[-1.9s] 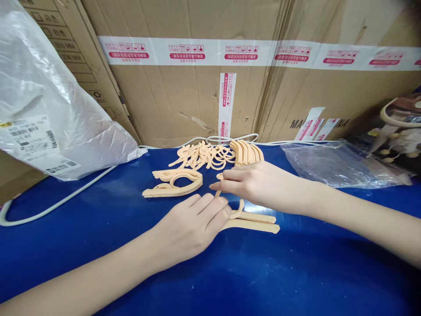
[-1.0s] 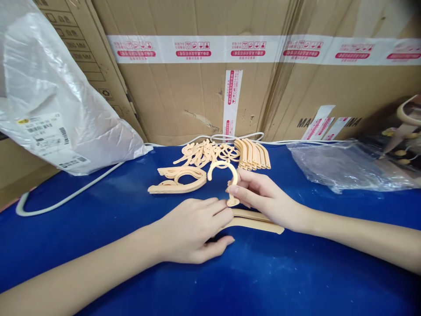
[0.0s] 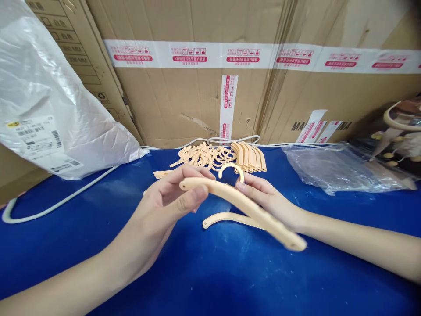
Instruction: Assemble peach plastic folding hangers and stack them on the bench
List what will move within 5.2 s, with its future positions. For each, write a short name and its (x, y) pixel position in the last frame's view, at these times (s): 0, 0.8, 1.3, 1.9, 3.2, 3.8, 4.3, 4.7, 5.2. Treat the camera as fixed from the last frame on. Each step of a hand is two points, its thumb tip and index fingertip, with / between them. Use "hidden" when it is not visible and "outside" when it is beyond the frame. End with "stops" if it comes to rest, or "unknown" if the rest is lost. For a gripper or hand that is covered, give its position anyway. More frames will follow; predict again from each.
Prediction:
peach plastic hanger hook: (239, 172) (241, 178) (243, 178) (241, 179) (239, 184) stops
peach curved hanger arm: (245, 205) (209, 208) (214, 206) (217, 209) (222, 213) stops
left hand: (204, 186)/(207, 195) (220, 209)/(219, 208) (219, 211)/(222, 207) (221, 214)/(226, 207) (216, 216)/(227, 207) (216, 215)/(225, 208) (215, 214)/(224, 207) (215, 213)/(224, 204) (215, 214)/(225, 204)
right hand: (236, 186)/(237, 193) (237, 187)/(237, 192) (235, 188)/(238, 181) (236, 188)/(235, 176) (233, 199)/(230, 179) (233, 197)/(230, 179) (233, 195)/(228, 177) (235, 194)/(230, 173) (236, 194)/(227, 171)

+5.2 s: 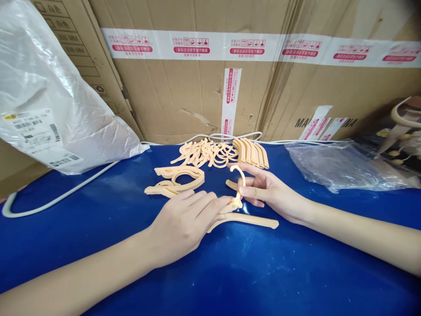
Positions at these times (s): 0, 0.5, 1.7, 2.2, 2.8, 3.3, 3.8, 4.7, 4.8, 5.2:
peach curved hanger arm: (224, 210) (223, 207) (224, 207) (225, 207) (194, 201) (192, 201) (194, 201) (196, 204) stops
left hand: (218, 211)/(228, 200) (221, 213)/(228, 199) (222, 212)/(228, 197) (220, 209)/(228, 198) (216, 210)/(235, 194) (219, 208)/(231, 193) (218, 207)/(232, 189) (220, 214)/(239, 197) (218, 215)/(240, 199) (217, 217)/(239, 203)
right hand: (240, 190)/(229, 167) (241, 187)/(232, 167) (239, 191)/(231, 170) (238, 192)/(234, 169) (238, 193)/(235, 168) (237, 187)/(236, 171) (240, 185)/(238, 171) (243, 190)/(241, 178) (241, 191)/(242, 180) (238, 195)/(239, 185)

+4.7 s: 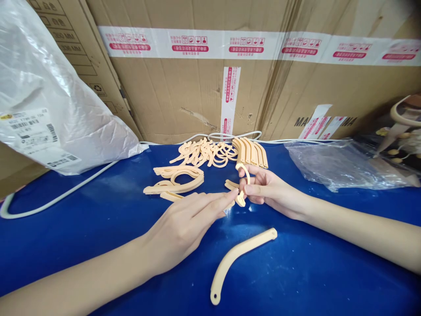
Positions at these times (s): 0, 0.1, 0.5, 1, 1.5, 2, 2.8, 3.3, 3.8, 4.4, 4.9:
left hand: (218, 214)/(238, 197) (217, 215)/(238, 199) (216, 217)/(238, 203) (213, 215)/(238, 205) (215, 214)/(236, 201) (219, 222)/(243, 208) (214, 218)/(237, 203) (212, 213)/(235, 202) stops
right hand: (242, 189)/(240, 178) (240, 191)/(241, 180) (237, 195)/(238, 185) (236, 196)/(238, 181) (237, 192)/(230, 173) (245, 197)/(229, 181) (237, 193)/(229, 178) (236, 190)/(233, 176) (236, 189)/(236, 169) (236, 191)/(232, 166) (237, 190)/(236, 169)

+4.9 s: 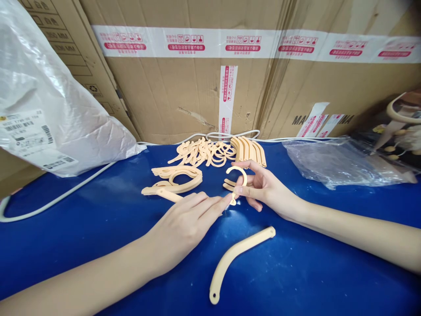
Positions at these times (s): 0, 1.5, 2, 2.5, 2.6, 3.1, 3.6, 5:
peach plastic hanger hook: (243, 178) (229, 181) (221, 178) (219, 178) (219, 178) (221, 179) stops
peach curved hanger arm: (191, 203) (198, 229) (189, 228) (185, 229) stops
peach curved hanger arm: (235, 249) (235, 249) (237, 272) (236, 237) (240, 229) (244, 211) stops
left hand: (214, 214)/(233, 198) (228, 214)/(217, 218) (223, 204)/(221, 200) (223, 197)/(224, 207) (223, 196)/(224, 210) (223, 196)/(231, 202) (221, 194)/(228, 198) (225, 200)/(228, 206)
right hand: (234, 189)/(233, 168) (229, 229)/(229, 223) outside/(227, 250) (233, 225)/(233, 233) (234, 217)/(233, 224) (228, 225)/(236, 217) (230, 224)/(240, 220) (229, 220)/(239, 217)

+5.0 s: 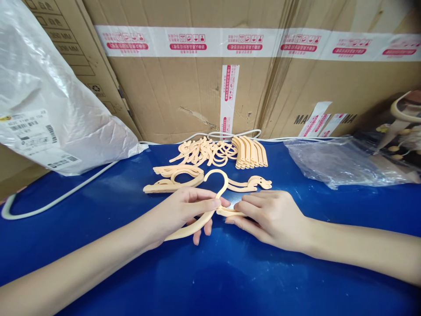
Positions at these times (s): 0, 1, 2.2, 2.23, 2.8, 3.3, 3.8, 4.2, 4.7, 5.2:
peach plastic hanger hook: (224, 180) (226, 180) (225, 178) (224, 178) (233, 180) (231, 180) (227, 183) (230, 181) (226, 184) (237, 189)
peach curved hanger arm: (188, 230) (189, 229) (185, 231) (185, 231) (233, 237) (232, 233) (235, 237) (238, 236) (240, 223) (242, 223)
peach curved hanger arm: (248, 211) (249, 212) (234, 181) (234, 181) (242, 173) (240, 173) (235, 177) (237, 175) (233, 177) (238, 183)
small peach hanger clip: (249, 188) (249, 188) (249, 188) (249, 188) (249, 188) (249, 188) (239, 197) (240, 200) (217, 203) (208, 204)
small peach hanger clip: (249, 183) (249, 183) (249, 183) (249, 183) (249, 183) (249, 183) (237, 185) (226, 186) (214, 188) (206, 188)
left hand: (227, 199)/(230, 205) (228, 200)/(232, 208) (229, 210)/(219, 234) (230, 211)/(219, 234) (234, 250)/(220, 254) (231, 243)/(224, 242) (244, 278)/(254, 220) (244, 277)/(255, 217) (239, 247)/(218, 216) (237, 241)/(206, 226)
right hand: (231, 218)/(241, 216) (232, 219)/(242, 219) (233, 215)/(220, 202) (233, 216)/(220, 202) (245, 175)/(253, 195) (243, 177)/(254, 192) (238, 183)/(245, 195) (243, 182)/(249, 197) (240, 192)/(235, 196) (248, 193)/(242, 193)

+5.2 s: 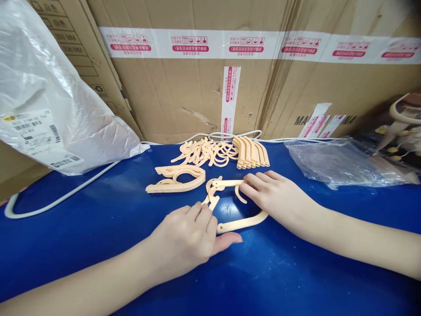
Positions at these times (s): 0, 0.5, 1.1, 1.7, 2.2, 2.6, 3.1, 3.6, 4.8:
peach plastic hanger hook: (239, 189) (243, 187) (243, 174) (255, 175) (257, 171) (256, 174) (255, 174) (251, 180) (252, 180)
peach curved hanger arm: (245, 222) (249, 216) (241, 219) (249, 203) (253, 197) (252, 199) (252, 199) (252, 209) (253, 209)
peach curved hanger arm: (240, 183) (244, 182) (249, 165) (261, 168) (263, 163) (260, 167) (260, 166) (255, 171) (258, 171)
small peach hanger clip: (212, 204) (217, 199) (220, 191) (223, 196) (219, 197) (218, 210) (219, 219) (223, 207) (224, 211)
left hand: (241, 240)/(210, 225) (223, 209)/(218, 204) (220, 205)/(220, 199) (219, 203)/(220, 197) (208, 196)/(215, 193) (233, 212)/(215, 194) (236, 219)/(216, 205) (228, 214)/(222, 212) (228, 214)/(217, 216)
right hand: (250, 193)/(245, 193) (245, 204)/(254, 201) (245, 220)/(239, 220) (246, 208)/(245, 206) (245, 202)/(236, 192) (243, 205)/(229, 191) (243, 204)/(229, 188) (242, 216)/(230, 201) (243, 216)/(235, 203)

